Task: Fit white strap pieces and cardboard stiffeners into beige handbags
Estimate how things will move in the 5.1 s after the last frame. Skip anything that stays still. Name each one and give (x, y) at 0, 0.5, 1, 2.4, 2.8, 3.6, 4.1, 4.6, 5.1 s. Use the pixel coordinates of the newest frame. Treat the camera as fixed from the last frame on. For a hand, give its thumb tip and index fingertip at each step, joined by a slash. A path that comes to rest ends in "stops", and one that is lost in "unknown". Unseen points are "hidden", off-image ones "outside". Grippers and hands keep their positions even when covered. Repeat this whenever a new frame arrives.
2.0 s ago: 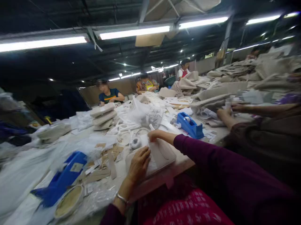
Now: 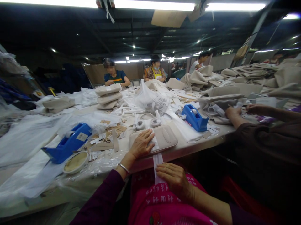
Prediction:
white wrapping strip: (158, 164) (156, 162) (152, 141) (152, 133) (152, 133) (154, 133) (153, 135) (151, 137) (152, 137)
left hand: (154, 145)/(156, 134) (154, 145)/(155, 135) (149, 147)/(153, 146) (152, 147)/(155, 138) (153, 145)/(156, 136) (153, 146)/(157, 137) stops
right hand: (165, 175)/(156, 177) (162, 174)/(154, 177) (150, 132)/(150, 135) (154, 123)/(152, 122) (203, 108)/(202, 111) (209, 121)/(208, 122) (192, 127)/(191, 132) (147, 127)/(149, 128) (147, 129)/(147, 129)

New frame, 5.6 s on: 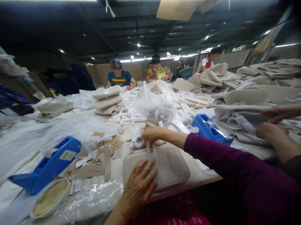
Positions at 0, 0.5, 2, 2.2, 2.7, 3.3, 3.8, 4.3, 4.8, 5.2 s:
small brown hang tag with string: hidden hidden (113, 142) (105, 139) (120, 102) (164, 105) (158, 122) (158, 121) (160, 124) (161, 125)
left hand: (153, 183)/(158, 169) (152, 183)/(157, 169) (111, 150)/(115, 148) (108, 139)/(109, 139) (124, 100)/(123, 99) (148, 108)/(147, 110) (151, 131)/(152, 130) (150, 130)/(153, 129) (153, 131)/(152, 128) (153, 129)/(152, 127)
right hand: (152, 150)/(149, 141) (160, 125)/(158, 124) (181, 141)/(179, 140) (174, 135)/(173, 131) (115, 115)/(114, 111) (159, 103)/(157, 107) (154, 125)/(156, 126) (156, 127)/(154, 126) (162, 124)/(156, 127) (163, 130)/(158, 130)

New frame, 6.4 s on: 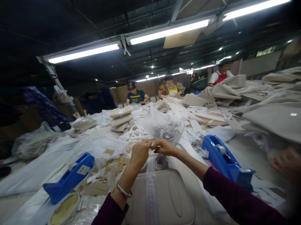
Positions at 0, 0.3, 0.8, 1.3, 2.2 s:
beige handbag: (154, 195) (154, 195) (154, 195) (155, 196) (156, 205)
small brown hang tag with string: (155, 148) (159, 142) (166, 137) (162, 142) hidden
left hand: (147, 147)/(151, 148) (157, 150)/(159, 149) (145, 150)/(147, 145) (128, 181)/(129, 187) (118, 207)/(124, 186)
right hand: (156, 152)/(153, 150) (158, 145)/(156, 145) (165, 138)/(165, 137) (172, 177)/(174, 183) (172, 191)/(168, 171)

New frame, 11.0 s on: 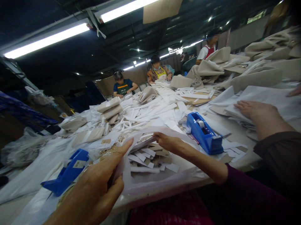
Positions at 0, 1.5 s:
left hand: (118, 171)/(129, 140) (127, 176)/(138, 146)
right hand: (157, 142)/(154, 143) (171, 157)/(163, 154)

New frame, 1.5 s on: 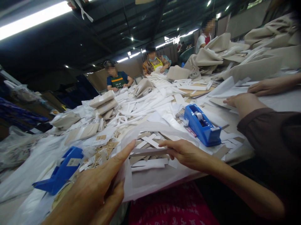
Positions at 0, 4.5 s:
translucent plastic bag of strap pieces: (153, 159) (149, 154)
left hand: (119, 178)/(131, 143) (122, 147)/(122, 124)
right hand: (168, 152)/(160, 149) (139, 148)/(134, 140)

